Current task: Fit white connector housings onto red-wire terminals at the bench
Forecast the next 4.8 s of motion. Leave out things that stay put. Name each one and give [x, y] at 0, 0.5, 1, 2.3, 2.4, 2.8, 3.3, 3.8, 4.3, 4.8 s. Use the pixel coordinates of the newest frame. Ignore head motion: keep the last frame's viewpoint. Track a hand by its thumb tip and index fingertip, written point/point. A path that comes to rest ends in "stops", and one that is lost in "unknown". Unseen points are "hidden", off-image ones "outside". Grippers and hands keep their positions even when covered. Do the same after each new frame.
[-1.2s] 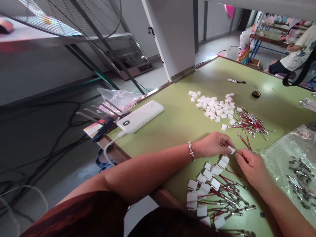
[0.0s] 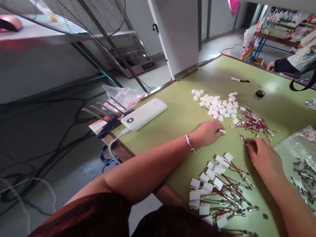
white connector housing: [222, 131] [230, 136] [233, 146] [223, 153] [223, 153] [223, 153] [223, 153] [223, 153] hidden hidden
white connector housing: hidden hidden hidden [227, 133] [227, 134] [229, 134] [233, 142] [234, 146] [235, 146] [236, 150]
red wire with metal terminals: [245, 141] [244, 143] [240, 150] [236, 163] [236, 163] [236, 163] [236, 163] hidden hidden hidden
red wire with metal terminals: hidden hidden hidden [244, 142] [244, 143] [243, 143] [240, 150] [237, 151] [239, 150] [240, 153]
left hand: [223, 133]/[224, 135] [231, 137]/[235, 136] [233, 143]/[236, 144] [229, 136]/[227, 131] [228, 137]/[229, 135] [230, 136]/[230, 134] [233, 143]/[235, 141] [236, 148]/[234, 146] [235, 148]/[235, 147] [241, 153]/[236, 150]
right hand: [250, 144]/[251, 146] [246, 147]/[245, 150] [242, 151]/[241, 156] [248, 144]/[249, 147] [247, 145]/[248, 149] [245, 146]/[243, 152] [242, 150]/[242, 159] [236, 153]/[237, 162] [238, 152]/[237, 160] [241, 155]/[240, 163]

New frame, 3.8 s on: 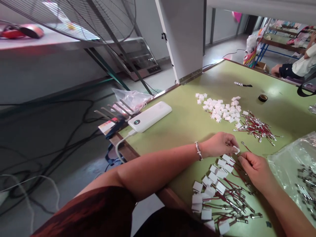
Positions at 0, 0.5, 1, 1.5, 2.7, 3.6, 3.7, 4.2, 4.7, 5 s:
white connector housing: [236, 150] [238, 150] [239, 154] [235, 156] [235, 156] [235, 156] [235, 156] hidden hidden hidden
white connector housing: hidden hidden hidden hidden [240, 144] [242, 150] [239, 151] hidden hidden hidden
red wire with metal terminals: [240, 155] [241, 155] [243, 157] [242, 171] [242, 171] [242, 171] hidden hidden hidden hidden
red wire with metal terminals: [246, 147] [246, 147] [246, 147] [246, 148] [246, 151] [247, 154] hidden hidden hidden hidden
bunch of red wires with white housings: [221, 194] [221, 194] [221, 194] [221, 194] [221, 194] [221, 194] [221, 194] [215, 198] [221, 177] [264, 168]
left hand: [239, 152]/[237, 150] [238, 152]/[237, 151] [243, 157]/[238, 154] [241, 127]/[239, 124] [242, 143]/[243, 143] [243, 148]/[245, 148] [242, 146]/[244, 145] [233, 171]/[221, 169] [237, 140]/[236, 144] [236, 134]/[234, 140]
right hand: [239, 157]/[240, 166] [240, 156]/[240, 164] [244, 159]/[243, 167] [251, 151]/[250, 153] [249, 154]/[247, 162] [245, 153]/[243, 159] [243, 154]/[240, 158] [220, 232]/[215, 183] [238, 183]/[230, 166] [265, 175]/[262, 179]

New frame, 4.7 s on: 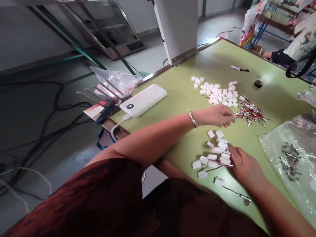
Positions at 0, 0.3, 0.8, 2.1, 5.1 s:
bunch of red wires with white housings: [218, 155] [256, 146] outside hidden hidden
left hand: [235, 123]/[233, 127] [234, 118]/[231, 123] [251, 136]/[244, 137] outside outside/[308, 138]
right hand: [233, 159]/[226, 146] [256, 152]/[253, 155] outside unknown

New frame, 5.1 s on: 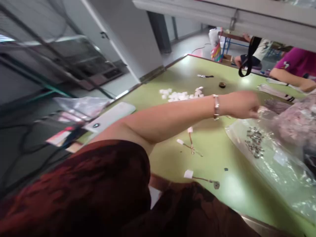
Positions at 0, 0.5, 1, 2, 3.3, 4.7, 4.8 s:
red wire with white housing: [191, 138] [194, 145] [207, 158] stops
red wire with white housing: [188, 147] [198, 146] [204, 158] stops
red wire with white housing: [199, 178] [202, 174] [205, 184] stops
red wire with metal terminals: hidden hidden hidden [220, 98] [226, 124] [227, 130] [227, 132]
left hand: [257, 117]/[252, 117] [195, 147]/[194, 145] [215, 116]/[213, 105] [222, 103]/[223, 108] [233, 133]/[230, 137] [228, 136]/[228, 141] [227, 137]/[228, 141]

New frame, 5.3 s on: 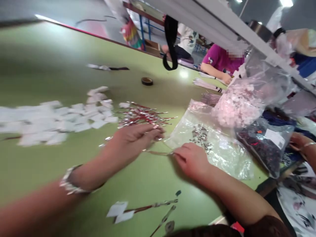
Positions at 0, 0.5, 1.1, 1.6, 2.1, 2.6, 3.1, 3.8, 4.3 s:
red wire with metal terminals: [159, 153] [147, 169] stops
red wire with metal terminals: [156, 136] [163, 134] [121, 144] [109, 152] [125, 158] [141, 158] [109, 190] stops
red wire with metal terminals: hidden hidden hidden hidden hidden hidden [152, 140] [159, 149] [148, 159]
left hand: [162, 132]/[165, 136] [169, 137]/[165, 147] [173, 138]/[162, 153] [172, 141]/[173, 152] [174, 147]/[173, 155] [161, 133]/[162, 144] [170, 138]/[170, 143] [170, 149]/[172, 153] [156, 125]/[164, 129]
right hand: [174, 156]/[174, 159] [199, 138]/[196, 138] [199, 139]/[196, 137] [190, 142]/[196, 144] [176, 149]/[180, 149] [173, 155]/[171, 157] [196, 135]/[197, 136] [180, 152]/[177, 154] [175, 156]/[173, 156]

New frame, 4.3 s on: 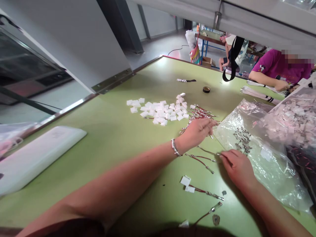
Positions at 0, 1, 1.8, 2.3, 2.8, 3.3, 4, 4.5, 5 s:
red wire with metal terminals: [208, 151] hidden [206, 158] stops
red wire with metal terminals: hidden [223, 148] [208, 157] stops
red wire with metal terminals: hidden hidden [211, 121] [214, 134] [222, 147] [222, 157] [206, 159] stops
left hand: [214, 126]/[217, 131] [225, 149]/[225, 154] [212, 119]/[219, 119] [219, 136]/[221, 136] [226, 149]/[224, 154] [221, 156]/[219, 160] [211, 130]/[212, 132] [211, 133]/[209, 129] [210, 143]/[209, 146]
right hand: [223, 156]/[220, 155] [228, 152]/[227, 154] [229, 151]/[226, 149] [240, 142]/[239, 143] [228, 150]/[226, 150] [226, 157]/[223, 162] [243, 147]/[241, 147] [245, 144]/[245, 145] [228, 153]/[224, 151]

